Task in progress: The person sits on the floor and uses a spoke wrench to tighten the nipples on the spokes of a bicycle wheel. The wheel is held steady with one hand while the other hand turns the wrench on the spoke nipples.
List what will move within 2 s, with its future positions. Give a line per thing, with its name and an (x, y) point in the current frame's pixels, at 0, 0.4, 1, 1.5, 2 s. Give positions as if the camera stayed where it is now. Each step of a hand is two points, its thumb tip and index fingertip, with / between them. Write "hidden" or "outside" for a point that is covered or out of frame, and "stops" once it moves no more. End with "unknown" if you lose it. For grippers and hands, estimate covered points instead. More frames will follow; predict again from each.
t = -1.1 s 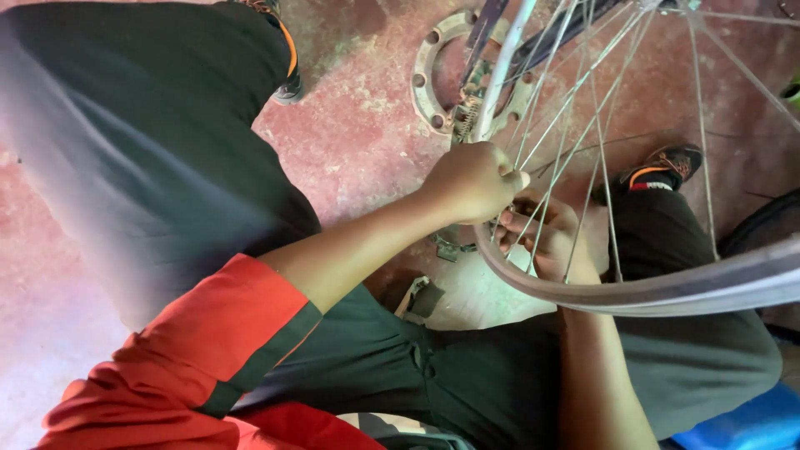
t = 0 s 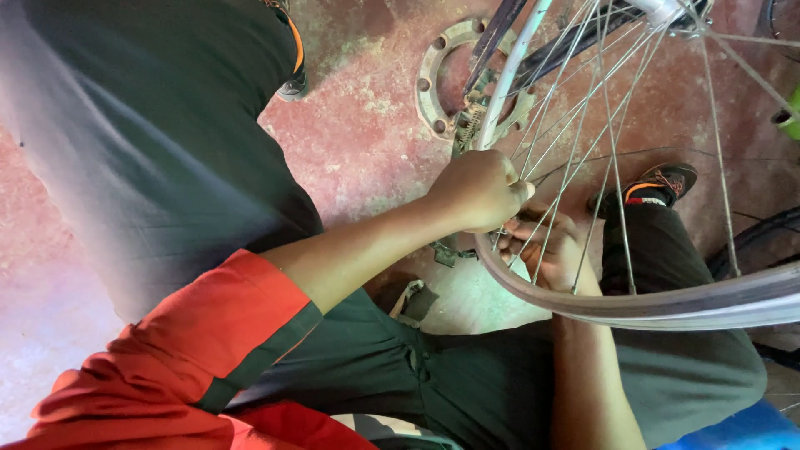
small dark spoke wrench: (508, 234) (507, 233) (517, 231) (529, 226) (526, 224)
right hand: (508, 219)/(512, 218) (512, 220)/(517, 219) (494, 220)/(509, 223) (486, 226)/(509, 234) (488, 228)/(520, 223)

